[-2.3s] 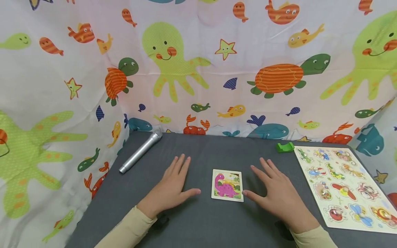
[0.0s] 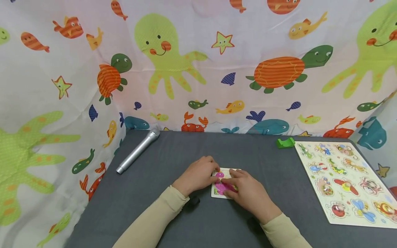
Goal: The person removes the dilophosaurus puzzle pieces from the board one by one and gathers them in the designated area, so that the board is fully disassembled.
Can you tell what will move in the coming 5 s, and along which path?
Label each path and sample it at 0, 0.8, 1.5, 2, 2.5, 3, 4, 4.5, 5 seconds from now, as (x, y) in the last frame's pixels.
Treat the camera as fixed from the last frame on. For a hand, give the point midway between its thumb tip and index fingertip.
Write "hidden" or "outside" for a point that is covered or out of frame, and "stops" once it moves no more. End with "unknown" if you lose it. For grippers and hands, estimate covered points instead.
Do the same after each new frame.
pink dinosaur head puzzle piece: (220, 175) (219, 174) (219, 174) (190, 166) (161, 167) stops
left hand: (221, 175) (221, 174) (222, 169) (191, 161) (164, 162) (161, 163) (207, 166) (225, 173) (224, 173)

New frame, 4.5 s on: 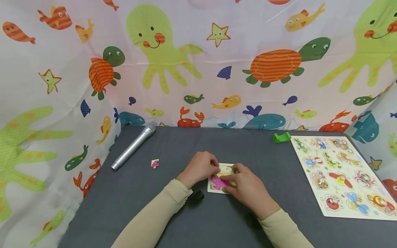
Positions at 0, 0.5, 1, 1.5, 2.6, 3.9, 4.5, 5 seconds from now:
cream puzzle piece with pink tab: (225, 169) (225, 169) (225, 169) (225, 169) (173, 162) stops
left hand: (221, 168) (220, 169) (221, 167) (223, 165) (172, 159) (225, 168) (229, 171) (230, 171)

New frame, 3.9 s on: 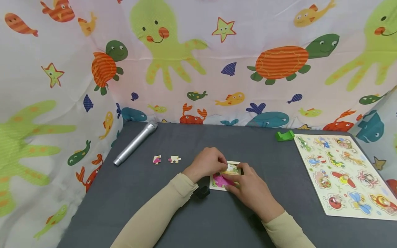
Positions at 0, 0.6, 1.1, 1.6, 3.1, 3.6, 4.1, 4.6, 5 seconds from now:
green and cream corner puzzle piece: (234, 168) (234, 168) (234, 168) (230, 165) hidden hidden (189, 158) stops
left hand: (228, 166) (232, 169) (233, 169) (228, 166) (203, 162) (218, 172) stops

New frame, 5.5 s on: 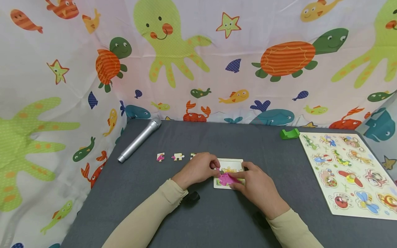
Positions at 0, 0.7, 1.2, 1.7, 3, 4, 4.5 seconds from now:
pink and green dinosaur neck puzzle piece: (221, 172) (211, 171) (163, 174) stops
left hand: (221, 171) (209, 167) (164, 170) (161, 168) (231, 171) (230, 166) (230, 166)

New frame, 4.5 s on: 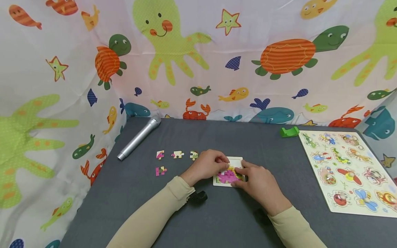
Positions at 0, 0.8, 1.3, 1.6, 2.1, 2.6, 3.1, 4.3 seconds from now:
pink and yellow puzzle piece: (230, 169) (193, 168) (176, 169) stops
left hand: (230, 164) (194, 162) (177, 162) (177, 163) (197, 165) (236, 169) (236, 170) (238, 166)
right hand: (235, 175) (235, 176) (235, 175) (235, 175) (236, 179) (241, 182) stops

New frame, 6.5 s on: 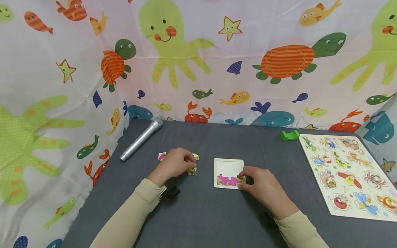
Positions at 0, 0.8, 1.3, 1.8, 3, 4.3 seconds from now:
pink and green corner puzzle piece: (221, 180) (221, 180) (221, 180) (223, 180) (173, 187) hidden
left hand: (198, 165) (224, 178) (224, 177) (224, 174) (176, 180) (194, 177)

